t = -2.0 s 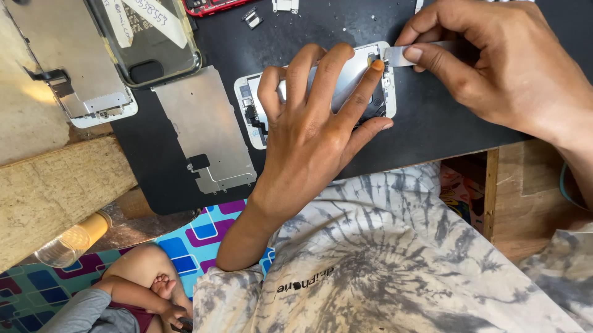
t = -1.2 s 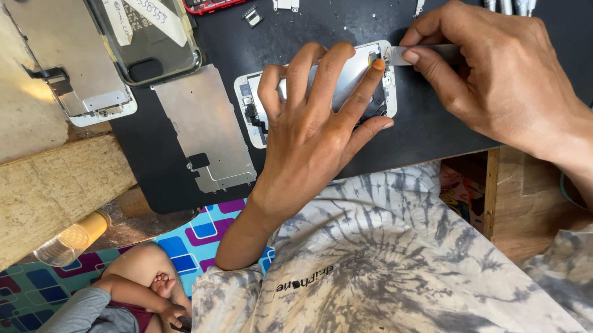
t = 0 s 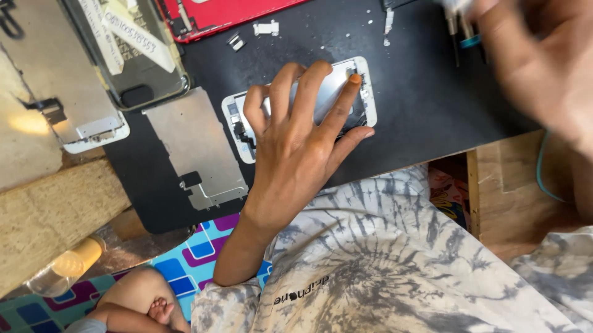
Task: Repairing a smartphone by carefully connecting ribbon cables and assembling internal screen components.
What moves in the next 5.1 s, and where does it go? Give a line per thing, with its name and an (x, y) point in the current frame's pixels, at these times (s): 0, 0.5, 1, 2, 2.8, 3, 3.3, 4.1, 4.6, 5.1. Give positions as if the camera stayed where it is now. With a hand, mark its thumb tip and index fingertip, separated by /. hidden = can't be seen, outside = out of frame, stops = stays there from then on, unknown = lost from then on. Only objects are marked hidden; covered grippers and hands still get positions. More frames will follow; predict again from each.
left hand: (370, 126)/(359, 78) (374, 122)/(359, 78) (354, 126)/(351, 76) (359, 132)/(355, 80) (358, 130)/(353, 82) (357, 132)/(352, 85) (357, 135)/(351, 91) (354, 133)/(350, 85) (354, 124)/(349, 86) (352, 118)/(351, 83)

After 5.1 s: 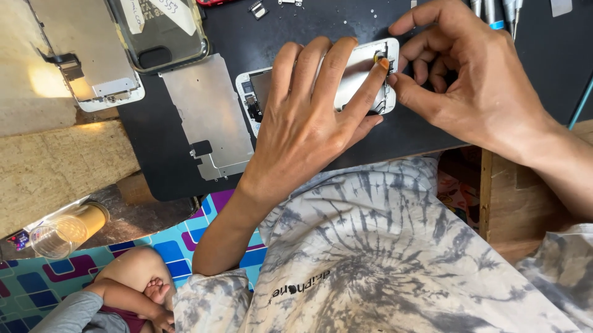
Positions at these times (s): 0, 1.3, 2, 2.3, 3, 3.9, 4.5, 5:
left hand: (372, 102)/(377, 63) (373, 109)/(377, 64) (373, 107)/(379, 63) (374, 105)/(379, 63) (373, 104)/(379, 65) (369, 104)/(375, 66) (375, 110)/(381, 68) (374, 115)/(378, 73)
right hand: (397, 83)/(399, 29) (397, 64)/(399, 54) (397, 84)/(403, 57) (396, 84)/(407, 42) (413, 83)/(410, 67) (412, 87)/(405, 64) (407, 91)/(404, 71) (413, 62)/(413, 51)

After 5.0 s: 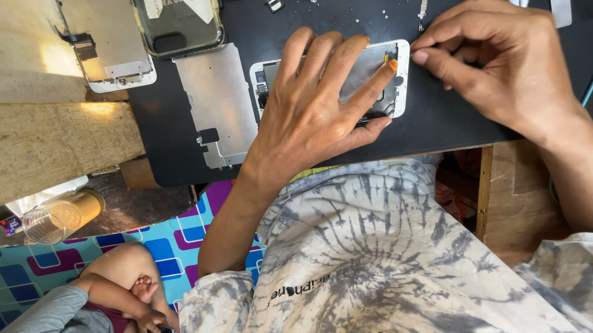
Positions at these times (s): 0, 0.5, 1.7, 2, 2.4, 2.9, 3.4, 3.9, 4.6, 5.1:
left hand: (382, 108)/(389, 64) (380, 114)/(383, 66) (381, 113)/(384, 55) (382, 121)/(385, 53) (359, 122)/(333, 69) (324, 110)/(304, 81) (332, 122)/(303, 71) (320, 126)/(289, 51) (321, 123)/(291, 61) (322, 120)/(290, 59)
right hand: (422, 58)/(422, 47) (422, 39)/(416, 29) (420, 19)/(419, 1) (445, 20)/outside (430, 20)/outside (424, 12)/(420, 1) outside (406, 121)/(418, 58) (417, 113)/(431, 59) (450, 40)/(446, 20)

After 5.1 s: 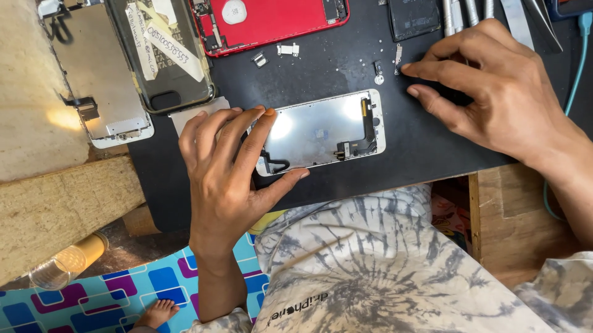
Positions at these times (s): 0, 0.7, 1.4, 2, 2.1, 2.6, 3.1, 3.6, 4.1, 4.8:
left hand: (307, 164)/(274, 117) (308, 166)/(275, 118) (309, 164)/(275, 119) (306, 169)/(265, 108) (307, 166)/(262, 110) (300, 167)/(254, 114) (298, 165)/(255, 115) (332, 177)/(318, 155) (355, 162)/(348, 141) (347, 155)/(346, 145)
right hand: (419, 87)/(413, 70) (410, 71)/(399, 59) (397, 79)/(389, 56) (384, 156)/(375, 94) (383, 154)/(376, 92) (380, 148)/(375, 93) (377, 149)/(373, 97) (372, 140)/(376, 112) (389, 109)/(374, 108) (396, 107)/(375, 108)

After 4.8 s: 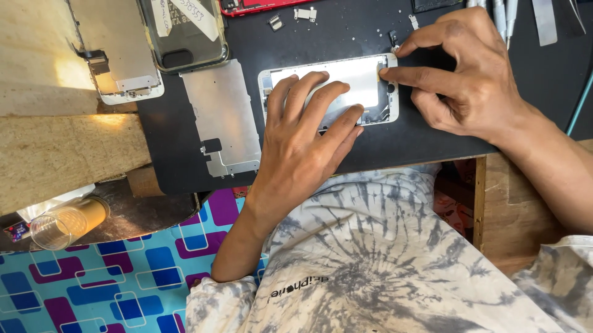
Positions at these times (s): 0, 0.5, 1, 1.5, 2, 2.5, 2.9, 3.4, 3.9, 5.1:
left hand: (358, 124)/(358, 112) (358, 123)/(358, 107) (359, 123)/(357, 110) (359, 121)/(353, 110) (358, 123)/(354, 111) (358, 123)/(353, 109) (301, 134)/(268, 104) (299, 146)/(268, 117) (302, 136)/(264, 110) (311, 131)/(269, 85)
right hand: (411, 78)/(388, 77) (408, 84)/(387, 78) (411, 84)/(389, 79) (405, 101)/(388, 107) (409, 88)/(389, 89) (401, 104)/(386, 109) (406, 100)/(385, 103) (405, 98)/(389, 102) (410, 77)/(391, 86) (402, 83)/(381, 79)

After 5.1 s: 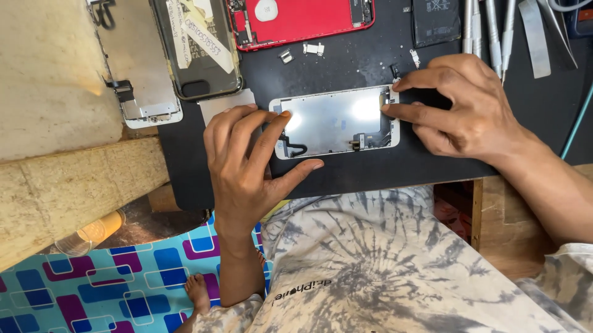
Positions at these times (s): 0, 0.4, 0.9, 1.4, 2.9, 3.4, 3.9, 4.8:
white phone screen assembly: (335, 122) (334, 126) (330, 127) (329, 130) (342, 127) (340, 142) (342, 140) (337, 127)
left hand: (326, 158)/(290, 118) (322, 158)/(285, 120) (329, 168)/(292, 122) (350, 173)/(327, 101) (358, 169)/(335, 103) (307, 141)/(290, 119) (300, 151)/(282, 119) (281, 116)/(269, 85)
right hand: (408, 113)/(389, 110) (416, 72)/(413, 63) (415, 61)/(410, 61) (397, 73)/(399, 69) (400, 111)/(401, 92) (410, 131)/(413, 112) (407, 126)/(416, 112) (412, 154)/(405, 74)

